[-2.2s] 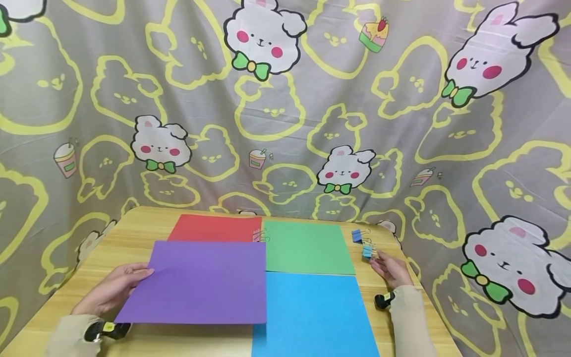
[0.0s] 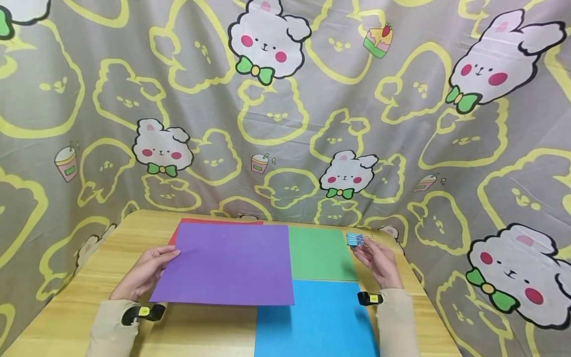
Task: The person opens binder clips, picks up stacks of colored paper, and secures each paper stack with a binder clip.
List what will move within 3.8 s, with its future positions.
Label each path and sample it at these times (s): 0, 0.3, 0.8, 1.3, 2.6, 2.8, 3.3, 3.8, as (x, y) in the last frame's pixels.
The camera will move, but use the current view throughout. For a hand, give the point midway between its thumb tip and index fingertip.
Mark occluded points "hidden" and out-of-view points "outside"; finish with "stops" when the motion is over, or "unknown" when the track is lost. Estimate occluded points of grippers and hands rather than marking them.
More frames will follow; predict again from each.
teal binder clip: (353, 240) (342, 242) (324, 246) (311, 249) (297, 251) stops
right hand: (364, 241) (354, 241) (339, 247) (327, 251) (317, 256) stops

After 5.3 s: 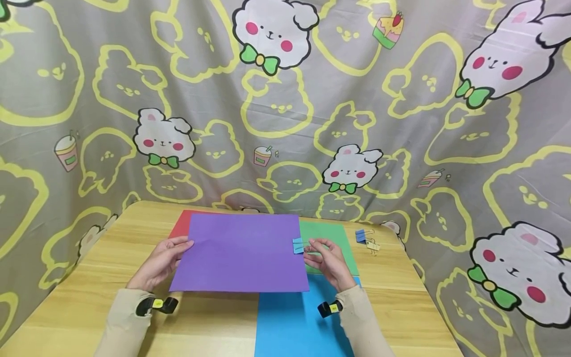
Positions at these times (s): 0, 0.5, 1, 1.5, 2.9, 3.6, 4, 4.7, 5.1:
purple paper stack: (243, 252) (242, 252) (242, 254) (245, 257) (249, 255) (247, 255) (238, 259) (214, 283) (203, 298)
teal binder clip: (299, 246) (298, 248) (299, 253) (301, 254) (304, 250) (303, 251) (295, 254) (270, 273) (259, 286)
left hand: (190, 244) (190, 243) (190, 242) (192, 242) (198, 245) (195, 246) (186, 247) (162, 270) (150, 284)
right hand: (311, 243) (304, 247) (298, 251) (295, 255) (298, 253) (297, 253) (290, 256) (267, 275) (260, 286)

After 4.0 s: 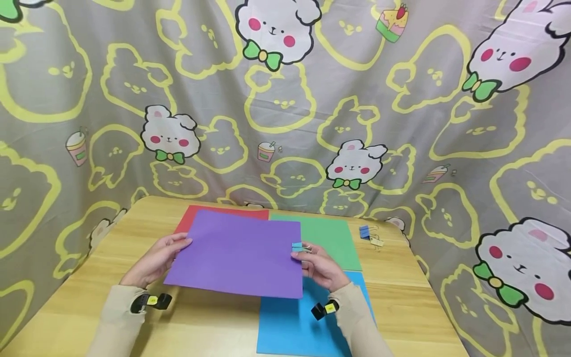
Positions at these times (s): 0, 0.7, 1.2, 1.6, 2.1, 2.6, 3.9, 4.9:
purple paper stack: (241, 253) (218, 276) (207, 289) (203, 295) (200, 301) stops
teal binder clip: (297, 249) (273, 267) (262, 279) (259, 288) (256, 295) stops
left hand: (191, 241) (168, 262) (157, 276) unknown
right hand: (293, 250) (270, 269) (263, 279) (260, 284) (260, 288) (260, 289) (260, 290) (325, 242)

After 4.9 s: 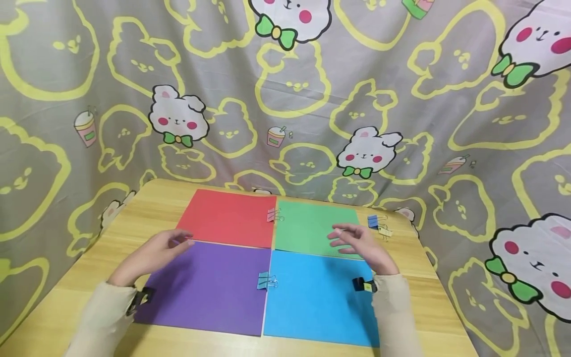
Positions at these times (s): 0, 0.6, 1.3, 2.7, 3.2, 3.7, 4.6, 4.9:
blue paper stack: (322, 294) (322, 294) (322, 294) (327, 300) (333, 303) (336, 303) (342, 302) (342, 301)
left hand: (193, 242) (248, 234) (281, 256) (287, 268) (295, 261) (296, 273) (302, 277) (303, 269)
right hand: (334, 231) (390, 220) (391, 219) (375, 221) (375, 215) (374, 213) stops

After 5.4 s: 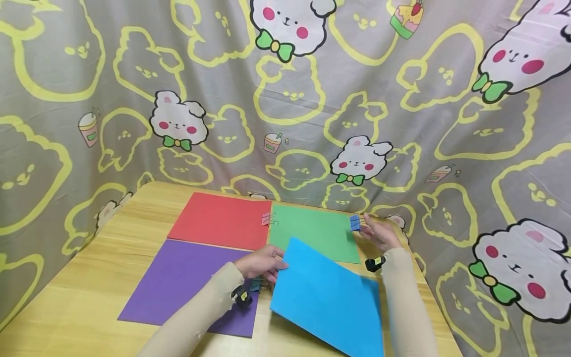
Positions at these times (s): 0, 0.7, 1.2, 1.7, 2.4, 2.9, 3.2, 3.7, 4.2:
blue paper stack: (328, 296) (309, 270) (297, 252) (286, 242) (275, 237) (271, 235) stops
left hand: (286, 261) (262, 243) (251, 235) (236, 225) (225, 223) stops

